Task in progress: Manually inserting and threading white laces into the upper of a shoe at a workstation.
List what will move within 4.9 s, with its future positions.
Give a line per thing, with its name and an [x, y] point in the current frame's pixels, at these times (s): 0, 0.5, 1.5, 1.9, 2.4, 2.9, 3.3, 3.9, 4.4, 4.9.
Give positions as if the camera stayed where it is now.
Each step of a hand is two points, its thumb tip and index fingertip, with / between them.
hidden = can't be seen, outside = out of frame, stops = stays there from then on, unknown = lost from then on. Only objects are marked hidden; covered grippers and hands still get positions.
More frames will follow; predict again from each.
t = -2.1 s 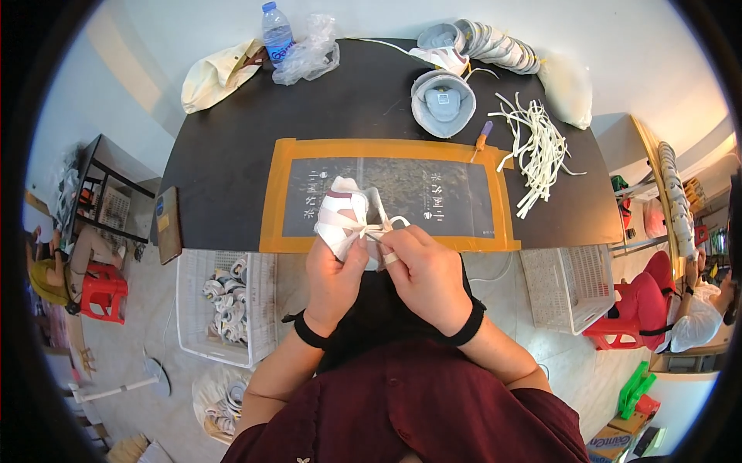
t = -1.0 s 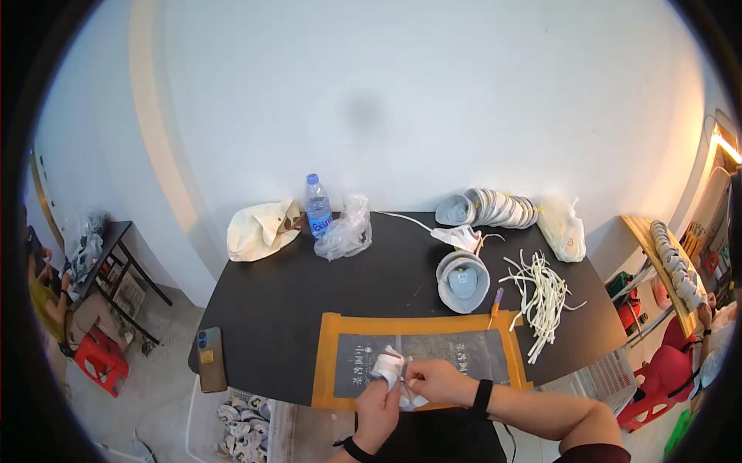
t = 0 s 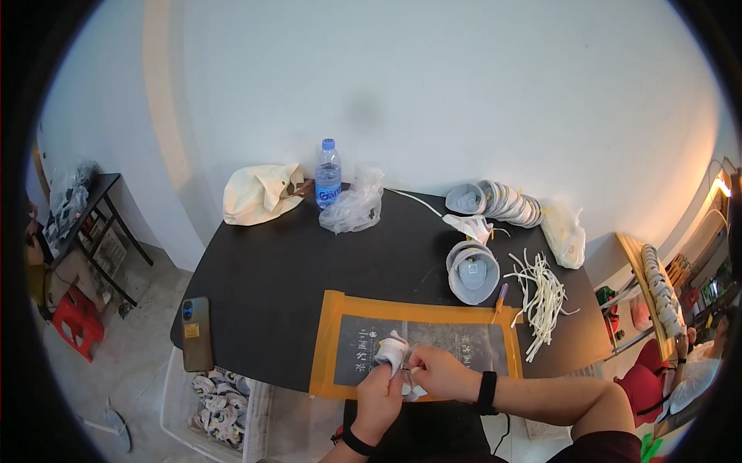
white and pink shoe upper with lace: [397, 361] [397, 360] [404, 366] [403, 388] [401, 397] [405, 403] [402, 403] [399, 404] stops
green-handled lacing hook: [410, 369] hidden hidden [436, 385] [428, 387] [452, 374] [430, 393] [420, 390] [414, 387] [441, 373]
left hand: [396, 372]/[395, 364] [398, 376]/[397, 371] [393, 369]/[397, 356] [393, 393]/[397, 369] [397, 397]/[393, 374] [394, 406]/[393, 384] [395, 403]/[391, 381] [393, 406]/[390, 385] [393, 407]/[391, 387] [383, 397]/[380, 378]
right hand: [409, 373]/[414, 369] [405, 374]/[406, 366] [446, 374]/[438, 361] [423, 389]/[415, 379] [413, 397]/[408, 394] [445, 379]/[442, 372] [418, 404]/[410, 398] [411, 406]/[407, 401] [408, 398]/[404, 389] [421, 387]/[416, 383]

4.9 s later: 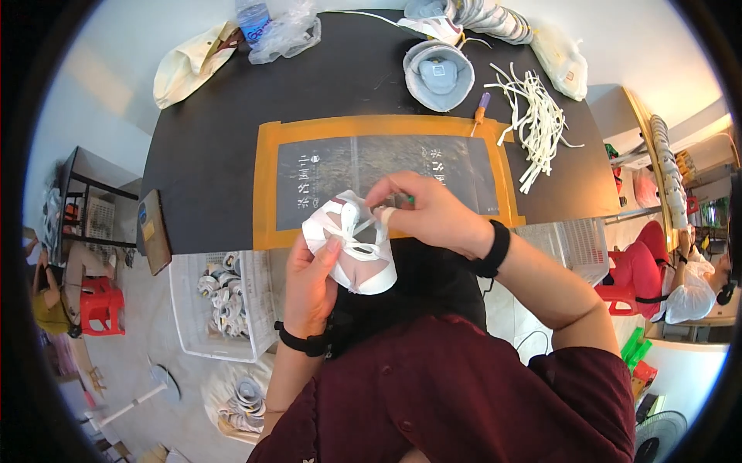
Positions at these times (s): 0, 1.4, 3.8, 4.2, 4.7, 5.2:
white and pink shoe upper with lace: [350, 244] [372, 255] [350, 220] [342, 226] [348, 227] [351, 229]
green-handled lacing hook: [405, 200] [413, 245] [399, 235] [398, 241] [405, 239] [407, 243]
left hand: [335, 240]/[332, 216] [358, 239]/[372, 224] [346, 262]/[332, 248] [355, 265]/[352, 240] [366, 260]/[359, 235] [368, 264]/[359, 238]
right hand: [380, 221]/[374, 216] [396, 260]/[386, 250] [375, 238]/[374, 238] [369, 246]/[370, 241] [373, 243]/[373, 239] [375, 248]/[378, 246]

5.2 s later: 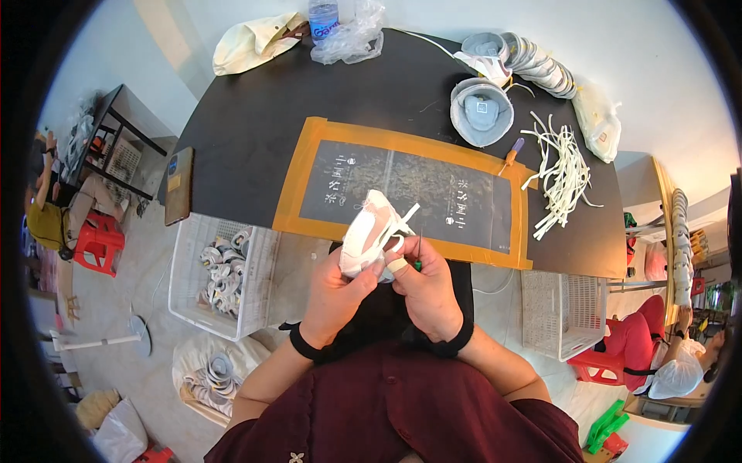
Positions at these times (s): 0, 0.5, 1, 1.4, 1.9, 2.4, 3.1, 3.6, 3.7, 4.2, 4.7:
white and pink shoe upper with lace: [370, 234] [369, 234] [365, 231] [371, 212] [375, 215] [376, 206] [365, 196] [365, 200] [366, 203] [361, 225] [363, 227]
green-handled lacing hook: [419, 259] [419, 259] [413, 246] [396, 247] [394, 246] hidden hidden hidden hidden [402, 256] [403, 250]
left hand: [377, 270]/[375, 244] [377, 272]/[373, 247] [375, 265]/[370, 241] [378, 245]/[375, 226] [379, 250]/[374, 230] [375, 238]/[370, 228] [363, 229]/[365, 216] [361, 224]/[363, 215] [361, 225]/[362, 216] [355, 244]/[360, 230] [365, 242]/[371, 234]
right hand: [388, 256]/[390, 256] [394, 251]/[396, 253] [406, 260]/[406, 260] [405, 263]/[400, 251] [405, 260]/[401, 247] [394, 238]/[397, 232] [371, 242]/[371, 229] [376, 226]/[382, 220] [392, 247]/[397, 236] [387, 256]/[380, 236] [389, 250]/[384, 236]

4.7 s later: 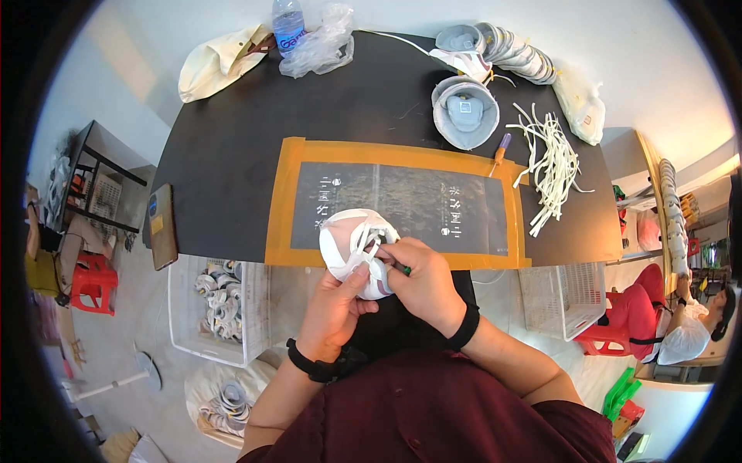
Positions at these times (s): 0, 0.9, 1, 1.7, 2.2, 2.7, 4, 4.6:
white and pink shoe upper with lace: [357, 249] [350, 242] [351, 242] [361, 276] [377, 297] [384, 248] [374, 270] [368, 271]
green-handled lacing hook: [400, 266] [397, 276] [398, 275] [430, 294] [466, 271] hidden [421, 270] [415, 279]
left hand: [361, 264]/[365, 254] [341, 249]/[346, 238] [339, 250]/[344, 238] [342, 281]/[345, 263] [349, 287]/[358, 271] [275, 275]/[347, 231] [373, 280]/[369, 246] [378, 290]/[372, 257]
right hand: [386, 268]/[379, 255] [387, 280]/[384, 273] [387, 280]/[383, 272] [425, 290]/[423, 280] [441, 271]/[440, 262] [444, 222]/[421, 219] [404, 277]/[404, 268] [398, 284]/[399, 276]

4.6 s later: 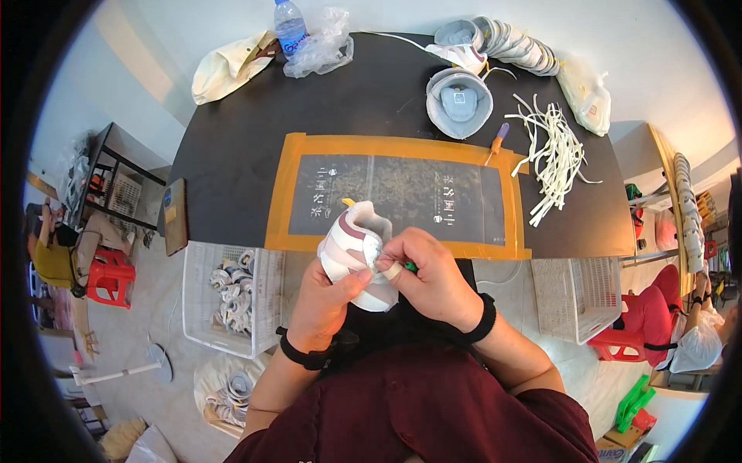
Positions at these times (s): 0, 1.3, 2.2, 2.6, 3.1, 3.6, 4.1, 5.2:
white and pink shoe upper with lace: [358, 255] [343, 215] [348, 210] [349, 211] [356, 210] [355, 204] [353, 242] [354, 248]
green-handled lacing hook: [405, 264] [380, 239] [380, 233] [380, 231] [385, 230] [390, 229] [395, 228] hidden
left hand: [366, 273]/[364, 241] [359, 240]/[349, 211] [364, 231]/[362, 212] [365, 234]/[364, 216] [367, 230]/[364, 213] [364, 226]/[363, 208] [347, 249]/[348, 217] [345, 252]/[340, 222]
right hand: [387, 269]/[388, 260] [390, 250]/[391, 245] [390, 237]/[384, 233] [389, 234]/[386, 234] [381, 229]/[385, 225] [388, 232]/[395, 223] [381, 240]/[371, 230] [364, 237]/[353, 226]

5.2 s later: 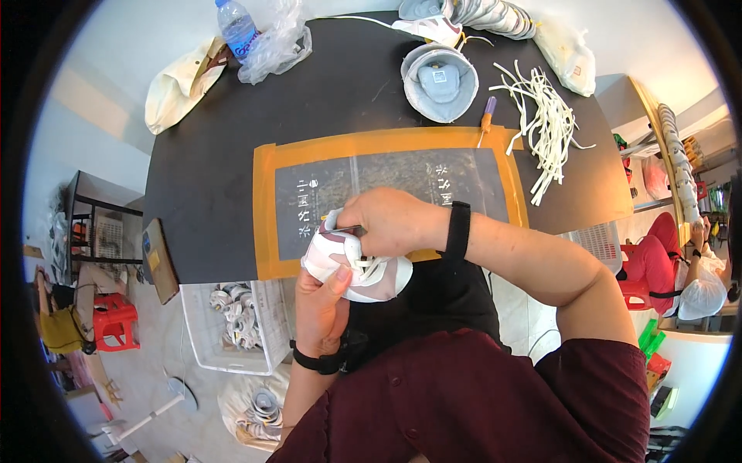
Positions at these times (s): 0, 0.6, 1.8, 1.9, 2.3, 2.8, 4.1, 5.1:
white and pink shoe upper with lace: [352, 260] [349, 287] [392, 211] [388, 213] [393, 223] [396, 231] [391, 225] [383, 229]
left hand: [345, 270]/[332, 236] [305, 308]/[326, 262] [383, 271]/[394, 250] [384, 276]/[395, 257] [371, 227]/[388, 216] [386, 221]/[388, 215] [385, 212]/[375, 200] [375, 206]/[374, 203]
right hand: [361, 246]/[347, 235] [421, 250]/[411, 243] [427, 232]/[416, 224] [429, 226]/[422, 217] [401, 252]/[400, 244] [399, 257]/[397, 244] [402, 252]/[396, 227] [397, 258]/[393, 237]

